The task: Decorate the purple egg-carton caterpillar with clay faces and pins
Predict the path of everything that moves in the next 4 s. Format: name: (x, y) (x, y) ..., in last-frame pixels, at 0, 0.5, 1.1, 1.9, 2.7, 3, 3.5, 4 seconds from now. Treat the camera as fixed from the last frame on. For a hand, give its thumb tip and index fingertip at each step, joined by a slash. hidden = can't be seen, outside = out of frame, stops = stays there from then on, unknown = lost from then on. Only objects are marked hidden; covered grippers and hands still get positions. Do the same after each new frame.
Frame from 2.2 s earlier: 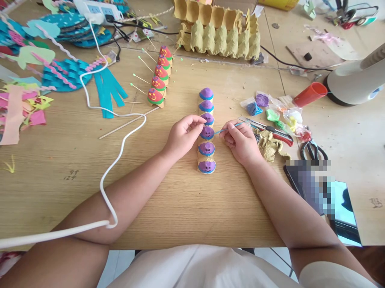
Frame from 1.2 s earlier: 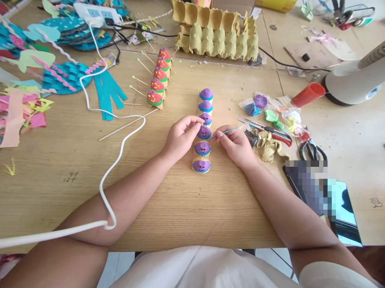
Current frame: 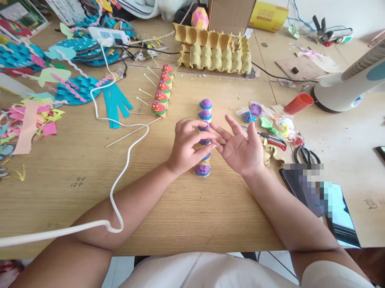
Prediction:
left hand: (214, 143)/(214, 139) (219, 149)/(212, 149) (215, 144)/(212, 142) (210, 141)/(211, 137) (210, 142)/(214, 138) (210, 144)/(214, 139) (208, 143)/(213, 139) (194, 129)/(195, 114)
right hand: (249, 119)/(219, 119) (243, 124)/(213, 114) (213, 143)/(212, 149) (220, 136)/(219, 149) (216, 140)/(212, 145) (223, 135)/(219, 152) (216, 140)/(212, 143) (217, 134)/(212, 139)

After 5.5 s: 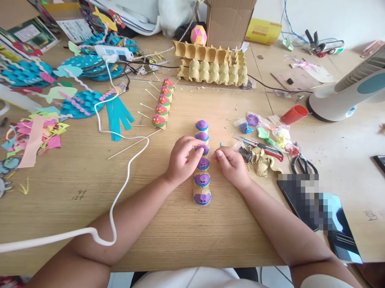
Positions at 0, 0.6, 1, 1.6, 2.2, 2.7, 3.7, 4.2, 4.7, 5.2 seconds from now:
left hand: (202, 148)/(205, 144) (212, 157)/(213, 155) (208, 152)/(209, 153) (204, 150)/(209, 149) (202, 148)/(207, 148) (203, 149)/(208, 149) (211, 156)/(211, 156) stops
right hand: (216, 150)/(212, 160) (213, 156)/(211, 165) (207, 161)/(207, 151) (214, 154)/(214, 155) (217, 150)/(215, 160) (215, 151)/(213, 160) (212, 153)/(211, 163) (211, 155)/(211, 160) (211, 156)/(212, 162) (212, 155)/(212, 158)

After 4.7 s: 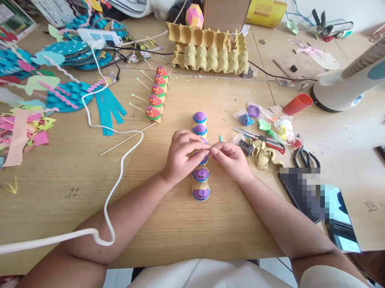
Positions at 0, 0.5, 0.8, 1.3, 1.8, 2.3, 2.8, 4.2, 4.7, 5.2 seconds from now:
right hand: (210, 150)/(210, 156) (210, 149)/(211, 152) (210, 150)/(210, 151) (210, 150)/(210, 151) (210, 150)/(212, 153) (214, 146)/(212, 152) (220, 142)/(213, 145) (214, 146)/(215, 152) (210, 148)/(212, 154) (213, 146)/(212, 154)

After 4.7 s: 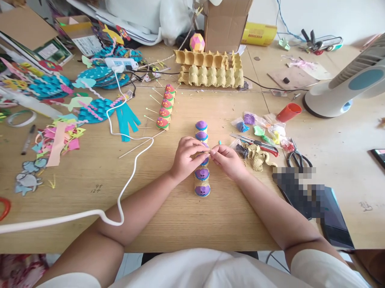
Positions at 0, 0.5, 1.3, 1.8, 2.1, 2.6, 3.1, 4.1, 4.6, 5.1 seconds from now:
tiny black clay piece: (210, 152) (210, 151) (209, 151) (209, 151) (209, 150) (207, 149) (203, 150) stops
left hand: (209, 152)/(210, 151) (208, 151)/(209, 152) (208, 151)/(209, 150) (209, 152)/(209, 152) (207, 150)/(207, 151) (197, 142)/(200, 140) (195, 150)/(198, 140) stops
right hand: (210, 150)/(212, 156) (212, 148)/(211, 156) (216, 145)/(217, 155) (210, 149)/(210, 156) (211, 148)/(211, 153) (205, 150)/(208, 152) stops

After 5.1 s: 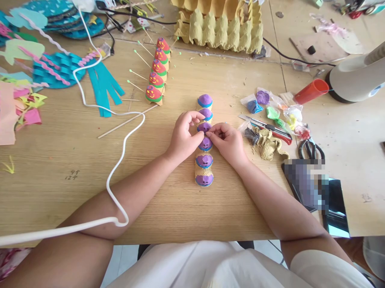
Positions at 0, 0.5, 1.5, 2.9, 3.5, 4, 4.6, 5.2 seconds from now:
purple egg-carton caterpillar: (205, 142) (205, 142) (205, 142) (205, 142) (205, 142) (205, 142) (205, 144) (204, 156)
left hand: (200, 133)/(202, 120) (200, 133)/(203, 120) (199, 134)/(202, 117) (200, 131)/(202, 119) (200, 131)/(203, 120) (200, 132)/(203, 120) (200, 126)/(202, 119) (197, 118)/(205, 121)
right hand: (206, 132)/(209, 134) (206, 132)/(211, 134) (211, 131)/(209, 122) (224, 130)/(226, 120) (228, 124)/(235, 114) (231, 117)/(229, 121) (228, 120)/(229, 122) (223, 126)/(223, 135)

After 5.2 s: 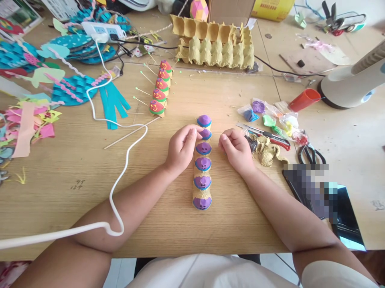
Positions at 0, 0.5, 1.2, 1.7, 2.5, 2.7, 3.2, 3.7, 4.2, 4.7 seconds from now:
purple egg-carton caterpillar: (203, 163) (203, 163) (209, 165) (206, 168) (211, 168) stops
left hand: (195, 128)/(203, 131) (196, 129)/(200, 125) (199, 131)/(202, 127) (199, 131)/(203, 129) (204, 135)/(206, 132) (212, 144)/(213, 140) (211, 142)/(211, 142) (210, 141)/(212, 138) (210, 141)/(212, 137) (207, 140)/(211, 136)
right hand: (220, 134)/(221, 143) (214, 140)/(213, 143) (215, 139)/(217, 144) (214, 139)/(216, 143) (217, 135)/(220, 143) (217, 137)/(219, 147) (217, 140)/(212, 145) (220, 138)/(221, 149) (219, 138)/(218, 147) (215, 141)/(213, 146)

